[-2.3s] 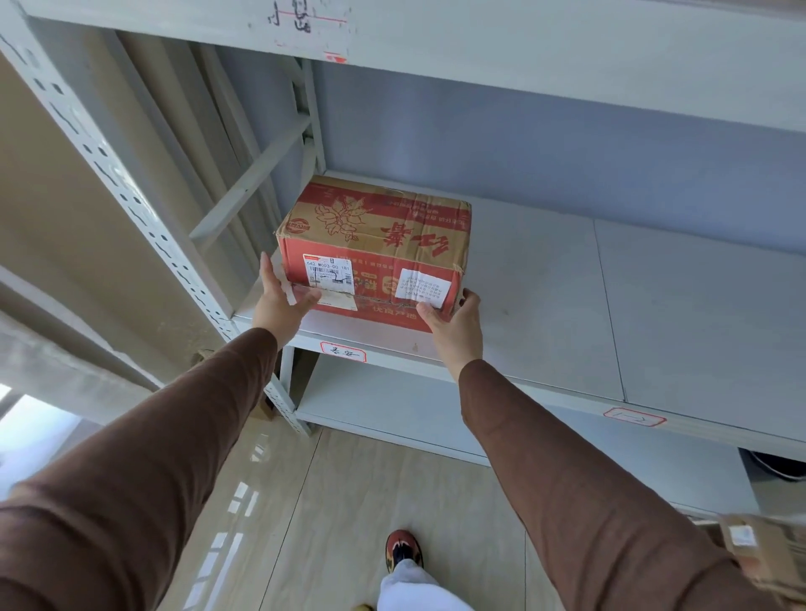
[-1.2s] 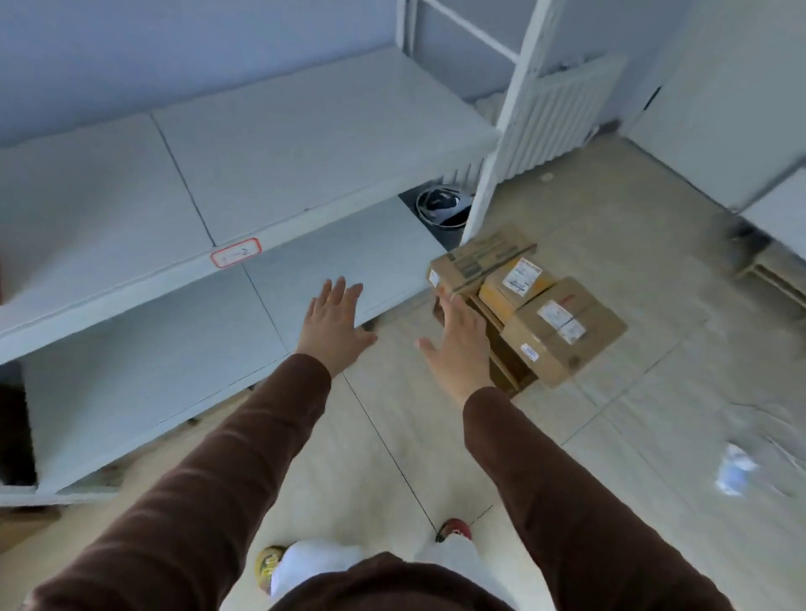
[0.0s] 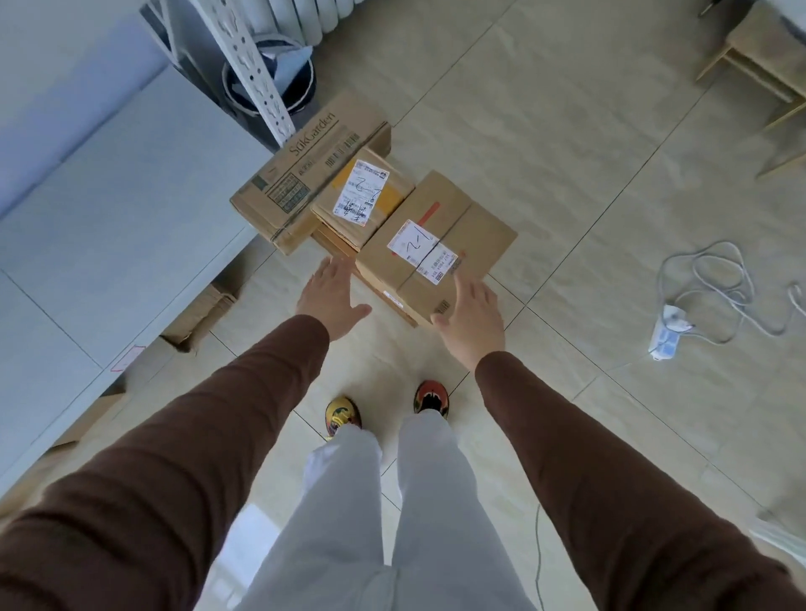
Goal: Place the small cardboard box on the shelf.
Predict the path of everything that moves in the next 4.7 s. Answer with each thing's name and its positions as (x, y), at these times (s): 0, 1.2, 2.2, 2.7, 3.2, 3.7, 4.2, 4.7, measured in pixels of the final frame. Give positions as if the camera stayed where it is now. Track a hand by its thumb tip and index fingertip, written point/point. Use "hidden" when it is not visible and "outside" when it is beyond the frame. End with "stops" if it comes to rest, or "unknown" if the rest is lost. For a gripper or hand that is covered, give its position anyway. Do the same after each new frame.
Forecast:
medium brown cardboard box: (436, 249) (478, 201) outside outside outside outside outside outside
left hand: (367, 303)/(347, 254) (408, 250)/(393, 227) outside outside outside outside outside outside
right hand: (439, 312)/(459, 273) (502, 264)/(522, 243) outside outside outside unknown

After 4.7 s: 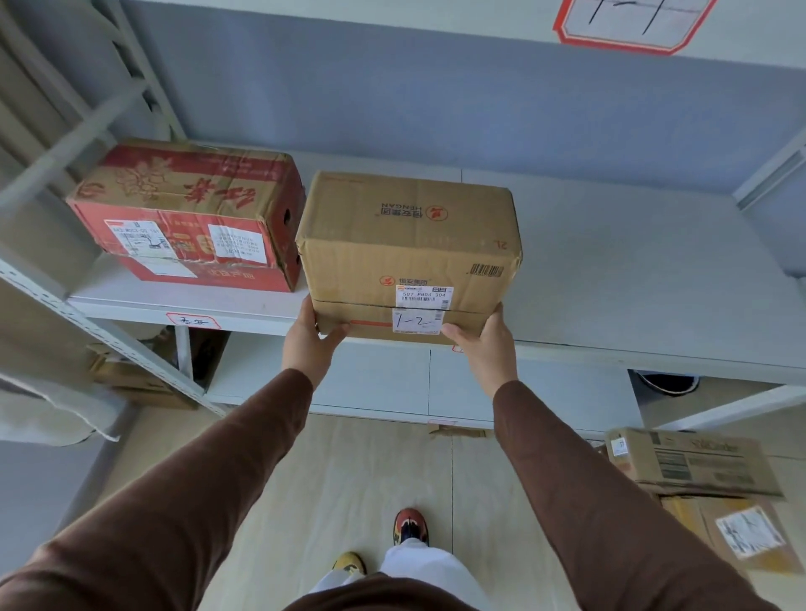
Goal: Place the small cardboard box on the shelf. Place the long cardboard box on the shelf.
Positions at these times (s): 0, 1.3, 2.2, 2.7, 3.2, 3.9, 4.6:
medium brown cardboard box: (408, 254) (413, 197) (683, 440) stops
small cardboard box with yellow tape: (737, 534) (737, 534) (737, 534) (737, 534) (737, 534) (744, 537) outside
left hand: (347, 325)/(326, 298) (345, 295)/(314, 263) (544, 420)/(519, 370) (750, 568)/(711, 502) (766, 539)/(745, 496) (723, 520)/(711, 496) outside
right hand: (442, 327)/(475, 303) (440, 294)/(483, 264) (597, 456)/(638, 430) (798, 609)/outside outside (753, 560)/(750, 563) outside

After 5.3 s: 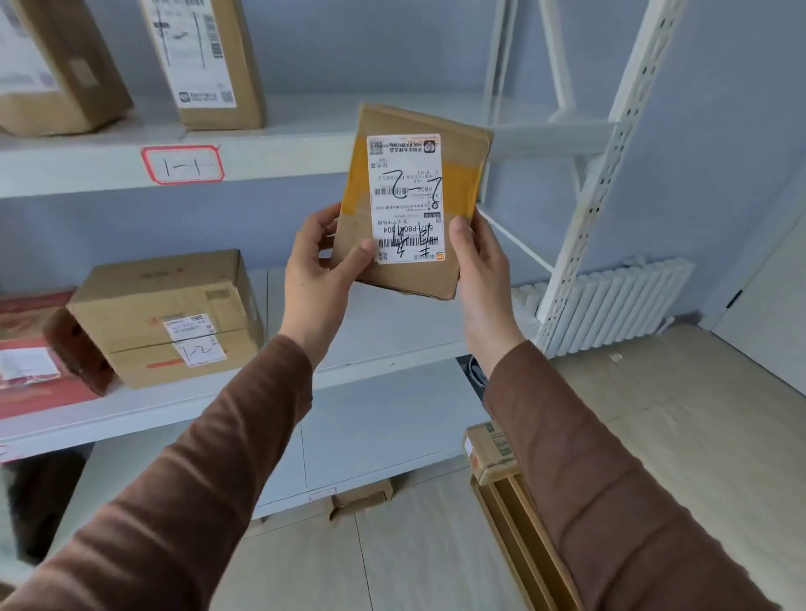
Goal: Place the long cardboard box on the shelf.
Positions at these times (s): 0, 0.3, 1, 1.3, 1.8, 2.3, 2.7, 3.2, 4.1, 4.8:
small cardboard box with yellow tape: (412, 202) (379, 187) (149, 305) outside hidden hidden hidden hidden hidden hidden
left hand: (370, 241)/(349, 210) (336, 232)/(312, 195) (100, 333)/(23, 319) outside unknown
right hand: (455, 219)/(457, 204) (424, 207)/(428, 192) (194, 325)/(193, 312) outside unknown

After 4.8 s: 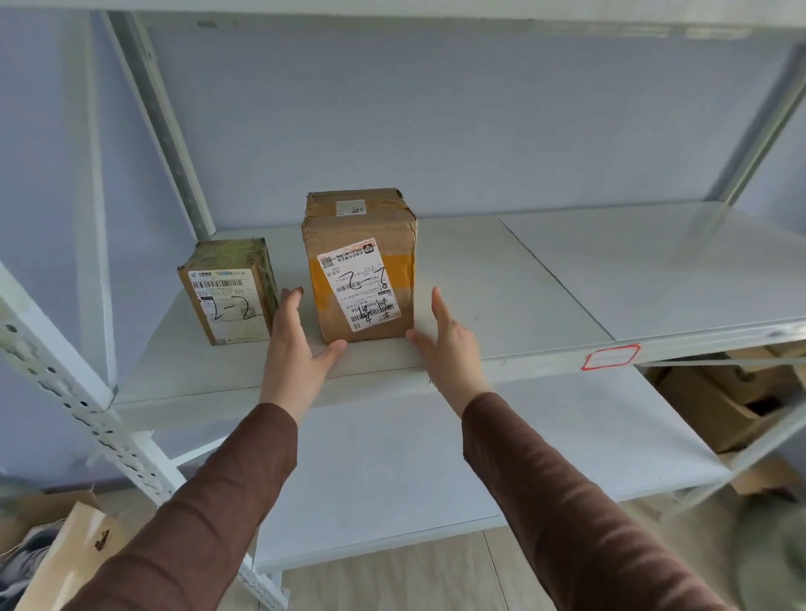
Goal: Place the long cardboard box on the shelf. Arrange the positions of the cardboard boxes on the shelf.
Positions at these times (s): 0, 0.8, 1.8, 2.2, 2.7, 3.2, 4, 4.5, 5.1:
left hand: (344, 343)/(299, 292) outside unknown
right hand: (410, 330)/(439, 289) outside unknown

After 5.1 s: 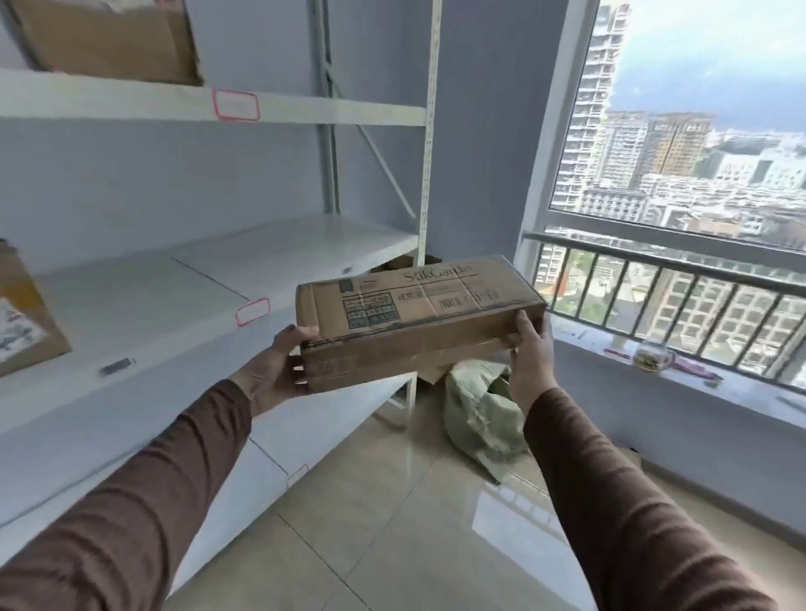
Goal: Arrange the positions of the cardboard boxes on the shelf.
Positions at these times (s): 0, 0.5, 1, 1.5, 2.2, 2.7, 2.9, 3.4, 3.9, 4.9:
long SukGarden cardboard box: (419, 320) (241, 261) (179, 266) (221, 269) (194, 250) (175, 263) (163, 273) (145, 275) (145, 269) (142, 267)
left hand: (323, 332)/(324, 336) (239, 287)/(145, 304) (140, 287)/(74, 301) (111, 273)/(123, 281) (220, 242)/(210, 261) (162, 273)/(145, 264) (148, 294)/(130, 277) (167, 317)/(129, 293) (164, 321)/(124, 285) (163, 315)/(122, 286)
right hand: (514, 313)/(525, 306) (248, 283)/(254, 285) (173, 287)/(191, 289) (290, 231)/(301, 251) (246, 268)/(257, 270) (194, 296)/(223, 276) (181, 313)/(210, 283) (177, 320)/(191, 282) (185, 305)/(184, 292) (184, 301)/(183, 284)

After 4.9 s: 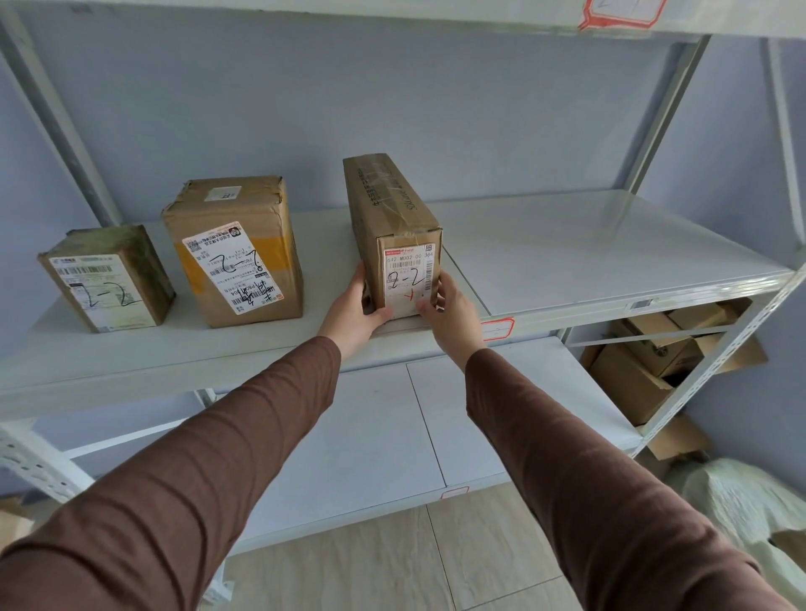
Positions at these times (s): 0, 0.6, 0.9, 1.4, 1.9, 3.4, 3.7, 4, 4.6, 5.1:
left hand: (393, 310)/(366, 258) (396, 310)/(357, 259) (400, 301)/(353, 240) (387, 263)/(329, 163) outside outside outside outside outside outside
right hand: (420, 300)/(426, 275) (420, 302)/(451, 262) (436, 291)/(467, 243) (420, 237)/(444, 168) outside outside outside outside outside outside

